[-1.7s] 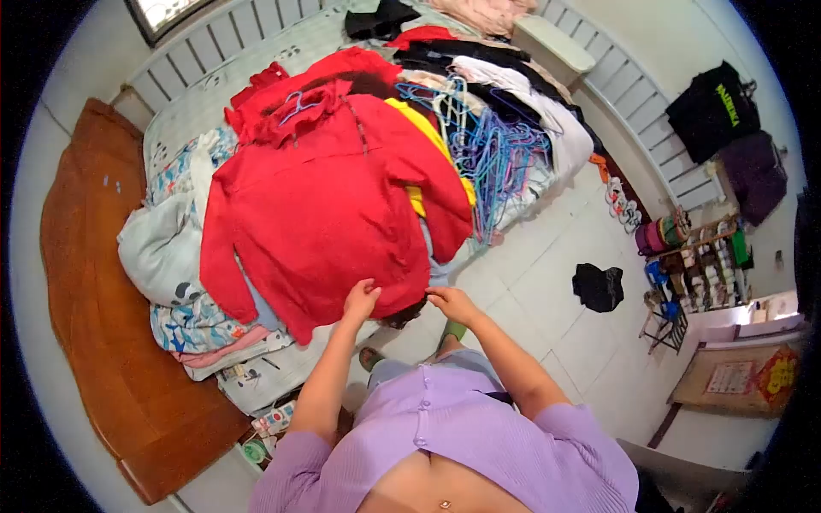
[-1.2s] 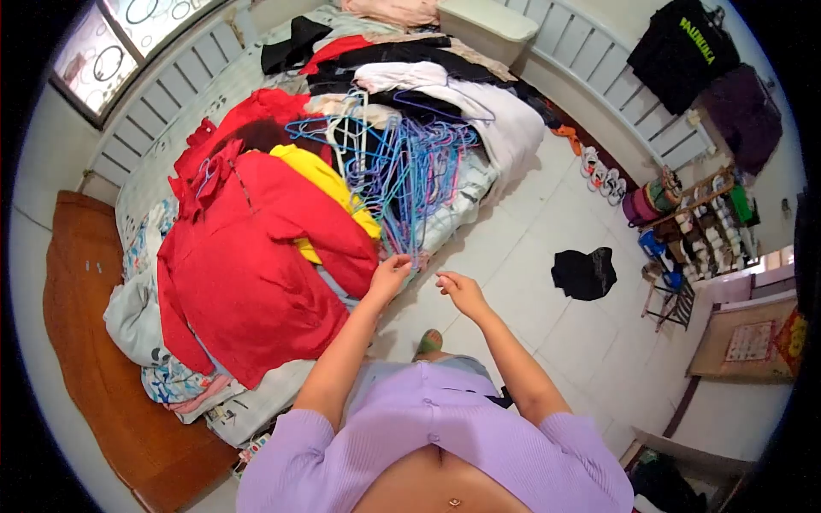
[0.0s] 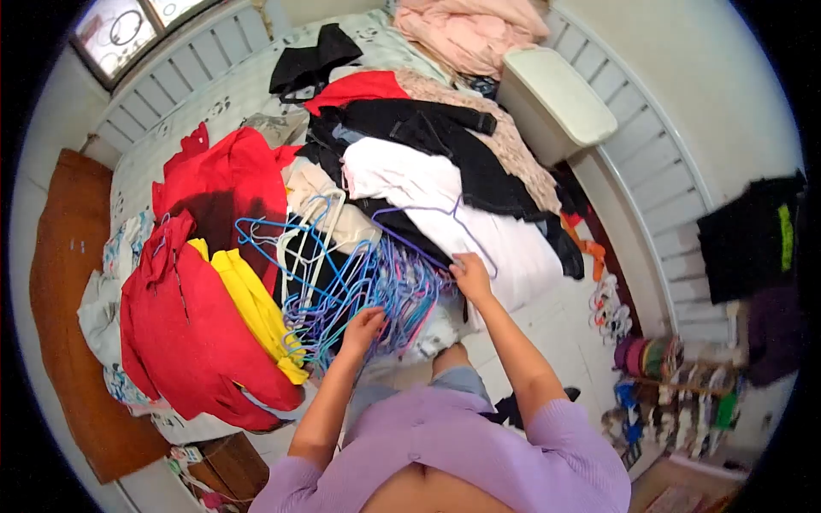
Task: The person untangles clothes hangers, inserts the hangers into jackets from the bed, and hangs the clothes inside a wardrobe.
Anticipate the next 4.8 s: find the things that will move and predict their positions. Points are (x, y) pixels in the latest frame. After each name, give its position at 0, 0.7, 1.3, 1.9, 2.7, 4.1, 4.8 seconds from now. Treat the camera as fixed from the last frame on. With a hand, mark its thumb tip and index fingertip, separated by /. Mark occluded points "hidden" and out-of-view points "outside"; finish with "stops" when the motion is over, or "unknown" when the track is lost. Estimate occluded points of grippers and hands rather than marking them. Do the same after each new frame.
black denim jacket with blue lining: (468, 160) (472, 178) (465, 205) (493, 207) (501, 225) (666, 222) (496, 138)
purple wire hanger: (439, 233) (447, 231) (438, 255) hidden hidden hidden hidden
pale pinkish-white garment: (443, 212) (443, 212) (443, 212) (387, 211) (410, 225) (400, 250) (400, 250)
left hand: (381, 313)/(383, 308) (437, 250)/(440, 251) (525, 305)/(529, 287) (421, 230)/(410, 195) (420, 212)/(422, 201) (586, 240)/(589, 161) (364, 263)/(342, 248)
right hand: (453, 267)/(456, 255) (496, 191)/(489, 190) (491, 239)/(507, 194) (545, 177)/(543, 177) (448, 156)/(446, 139) unknown

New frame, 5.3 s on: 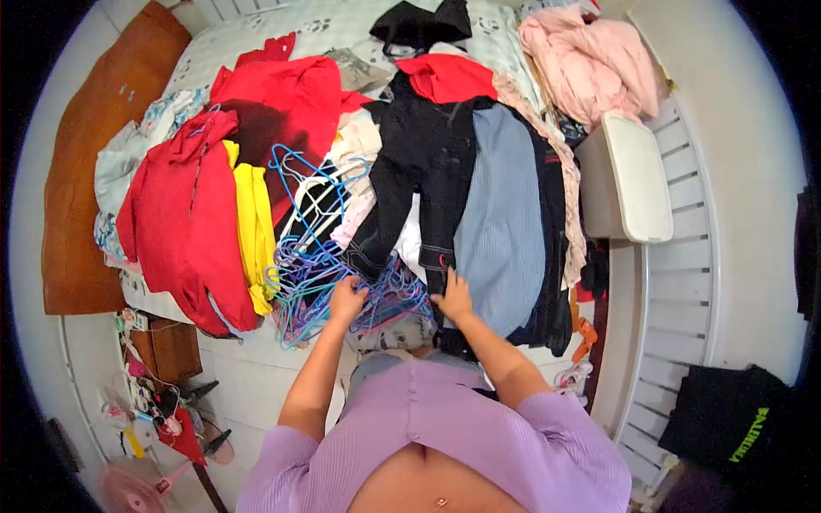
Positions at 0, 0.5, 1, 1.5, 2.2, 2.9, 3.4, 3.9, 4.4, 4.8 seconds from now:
thick white plastic hanger: (314, 205) (314, 205) (314, 205) (314, 205) (314, 205) (314, 205) (300, 180) (237, 139) (473, 252) (527, 257)
large blue hanger: (304, 180) (304, 180) (304, 180) (301, 176) (368, 208) (361, 240) stops
left hand: (366, 290)/(356, 279) (367, 326)/(364, 316) (330, 283)/(331, 276) (316, 208)/(299, 203) (347, 249)/(352, 254) (287, 215)/(288, 203) (272, 214)/(265, 206) (222, 220)/(220, 217) (397, 329)/(402, 311) (481, 275)/(474, 241)
right hand: (433, 297)/(452, 266) (423, 310)/(426, 297) (481, 306)/(480, 297) (429, 349)/(429, 342) (394, 315)/(395, 307) (387, 318)/(388, 309) (346, 284)/(347, 275) (334, 289)/(337, 281) (459, 247)/(483, 239) (544, 257)/(536, 248)

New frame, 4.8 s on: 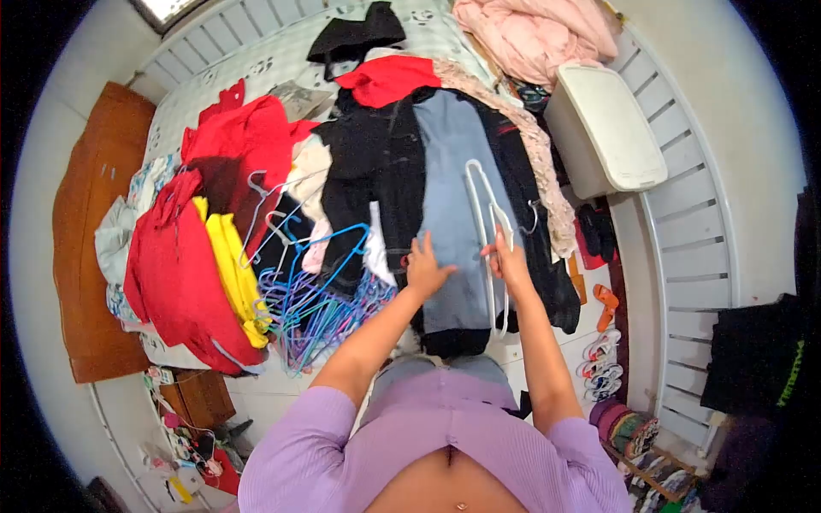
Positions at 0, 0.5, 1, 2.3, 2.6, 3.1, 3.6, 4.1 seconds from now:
black denim jacket with blue lining: (449, 212) (455, 230) (455, 232) (478, 219) (470, 225) (486, 224) (516, 221) (533, 302)
thick white plastic hanger: (494, 237) (497, 181) (505, 202) (490, 150) (483, 137) (489, 150) (508, 119) (732, 393)
left hand: (448, 268)/(431, 235) (463, 335)/(464, 325) (419, 189)/(408, 182) (456, 169)/(442, 148) (438, 163)/(416, 150) (444, 175)/(426, 156) (444, 138)/(427, 124) (512, 401)/(449, 337)
right hand: (500, 234)/(496, 226) (507, 177)/(496, 175) (522, 199)/(513, 196) (494, 160)/(486, 150) (503, 157)/(521, 153) (573, 121)/(571, 124) (636, 243)/(639, 232) (756, 362)/(767, 339)

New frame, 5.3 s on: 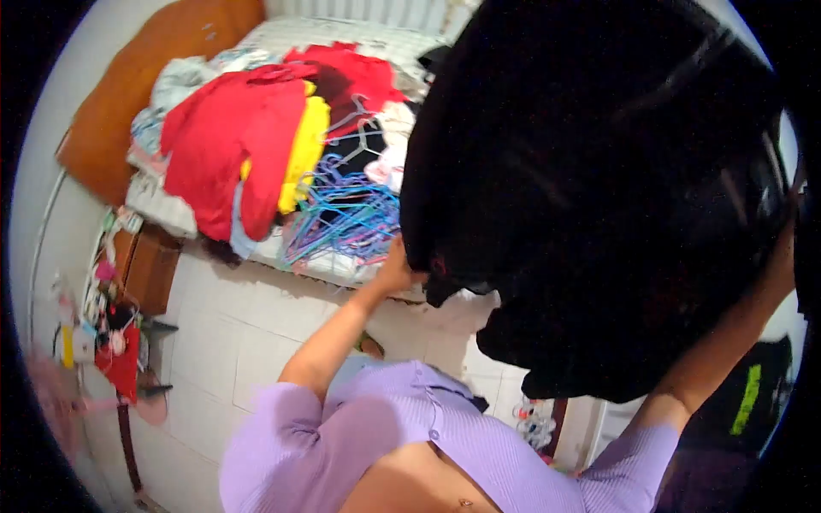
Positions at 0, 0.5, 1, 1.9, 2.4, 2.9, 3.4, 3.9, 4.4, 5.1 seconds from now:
black denim jacket with blue lining: (590, 205) (397, 184) (131, 263) (214, 91) (231, 122) (216, 115) (217, 126) (213, 132) (210, 133) (223, 114)
thick white plastic hanger: hidden (675, 74) (93, 183) (277, 16) (290, 69) stops
left hand: (429, 272)/(424, 234) (357, 314)/(350, 286) (163, 328)/(164, 319) (151, 138)/(148, 132) (202, 180)/(192, 172) (187, 166)/(183, 164) (175, 174)/(176, 182) (169, 170)/(176, 177) (154, 195)/(147, 186) (240, 93)/(237, 91)

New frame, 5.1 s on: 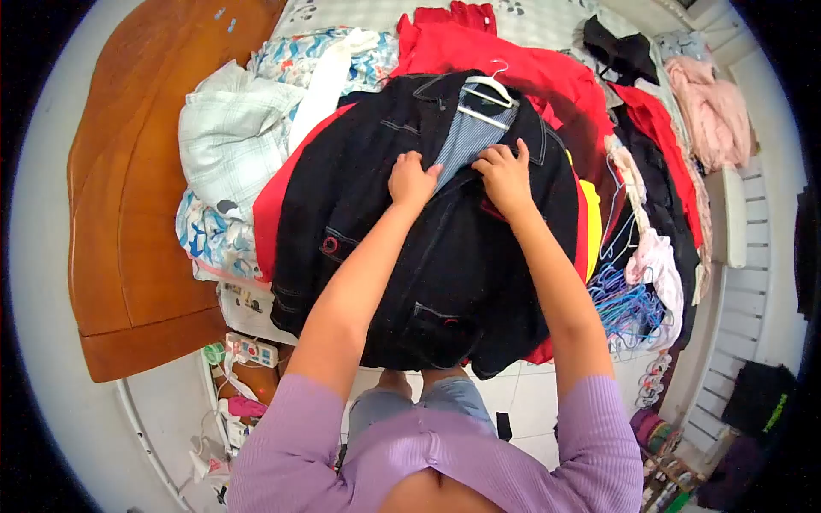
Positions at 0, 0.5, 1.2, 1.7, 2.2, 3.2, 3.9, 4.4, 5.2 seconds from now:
black denim jacket with blue lining: (426, 224) (442, 209) (432, 208) (425, 216) (423, 215) (435, 199) (452, 184) stops
left hand: (438, 168)/(418, 156) (460, 190)/(470, 183) (417, 167)/(416, 165) (443, 188)/(461, 169) (400, 235)/(415, 215) (459, 114)/(452, 108) (485, 126)/(491, 116) (487, 121)/(488, 112) (487, 129)/(489, 111)
right hand: (485, 173)/(478, 164) (485, 150)/(490, 145) (472, 174)/(468, 168) (462, 193)/(462, 186) (467, 194)/(466, 187) (483, 131)/(492, 133) (500, 148)/(506, 144) (480, 136)/(486, 133) (482, 130)/(489, 125)

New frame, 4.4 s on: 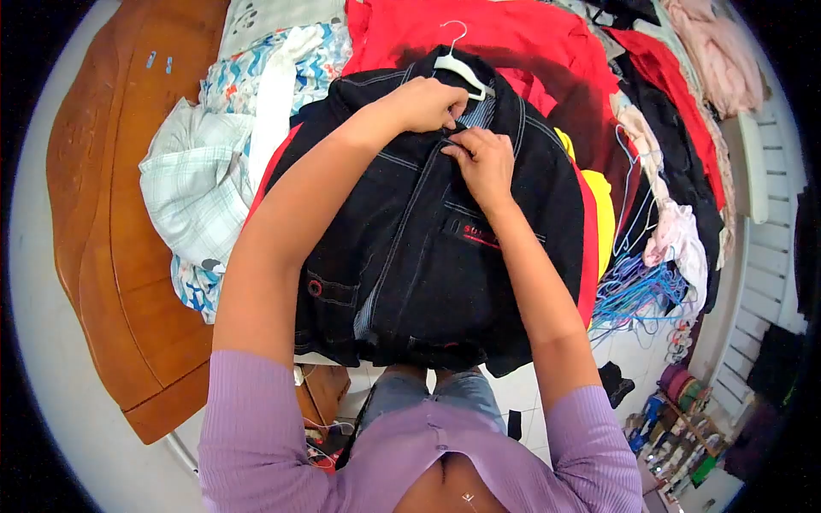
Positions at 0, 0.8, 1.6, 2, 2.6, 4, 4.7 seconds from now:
black denim jacket with blue lining: (421, 218) (420, 218) (419, 231) (409, 246) (409, 253) (369, 350) (371, 342)
left hand: (453, 125)/(453, 112) (454, 138)/(453, 113) (401, 78)/(401, 59) (365, 337)/(356, 316) (345, 355)/(351, 354) (345, 423)/(346, 411) (352, 415)/(357, 417)
right hand: (447, 149)/(454, 142) (449, 139)/(457, 129) (491, 144)/(501, 121) (485, 296)/(490, 270) (391, 386)/(393, 381) (384, 420)/(376, 423) (358, 421)/(362, 423)

